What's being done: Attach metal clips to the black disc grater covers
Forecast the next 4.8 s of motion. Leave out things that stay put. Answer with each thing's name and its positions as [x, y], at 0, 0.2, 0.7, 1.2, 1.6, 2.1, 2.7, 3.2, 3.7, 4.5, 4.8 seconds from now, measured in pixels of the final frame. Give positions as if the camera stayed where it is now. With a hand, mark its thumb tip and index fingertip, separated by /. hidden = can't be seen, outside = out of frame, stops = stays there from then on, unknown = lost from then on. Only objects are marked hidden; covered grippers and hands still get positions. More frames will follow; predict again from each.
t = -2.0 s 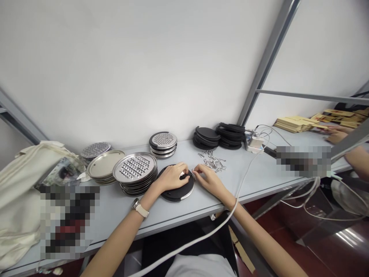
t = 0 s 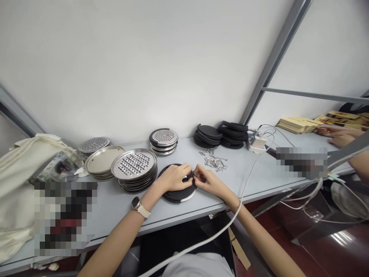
right hand: [195, 180]/[198, 178] [195, 180]/[198, 179] [195, 180]/[198, 178] [194, 178]/[197, 179] [195, 174]/[193, 173] [196, 172]/[194, 168] [195, 172]/[195, 175] [194, 172]/[194, 175] [195, 173]/[191, 175] [196, 178]/[192, 176] [195, 177]/[191, 175]

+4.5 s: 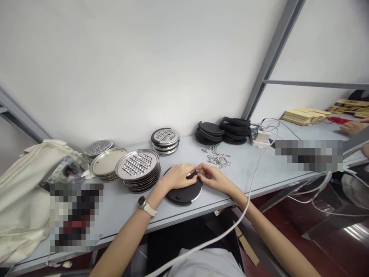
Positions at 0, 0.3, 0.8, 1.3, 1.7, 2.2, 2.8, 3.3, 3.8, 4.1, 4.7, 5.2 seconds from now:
right hand: [199, 175]/[196, 174] [199, 174]/[195, 173] [198, 173]/[196, 172] [199, 172]/[201, 174] [199, 171]/[199, 172] [199, 172]/[202, 176] [199, 172]/[201, 177] [198, 173]/[202, 177] [199, 173]/[203, 178] [200, 173]/[205, 177] [199, 170]/[203, 176] [198, 171]/[200, 179]

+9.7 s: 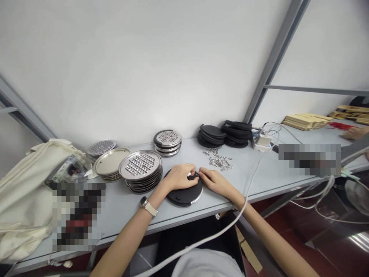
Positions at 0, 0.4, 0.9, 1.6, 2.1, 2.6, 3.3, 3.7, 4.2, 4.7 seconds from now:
left hand: [197, 179]/[192, 177] [197, 178]/[195, 173] [197, 179]/[197, 175] [197, 178]/[199, 174] [198, 178]/[199, 178] [198, 178]/[197, 179] [197, 177]/[200, 175] [195, 177]/[197, 172] [197, 177]/[197, 176] [197, 178]/[199, 175]
right hand: [200, 173]/[203, 180] [200, 174]/[202, 182] [201, 176]/[202, 182] [200, 175]/[201, 181] [200, 176]/[202, 181] [200, 175]/[201, 182] [199, 174]/[199, 180] [197, 171]/[192, 172] [198, 171]/[199, 180] [200, 173]/[202, 182]

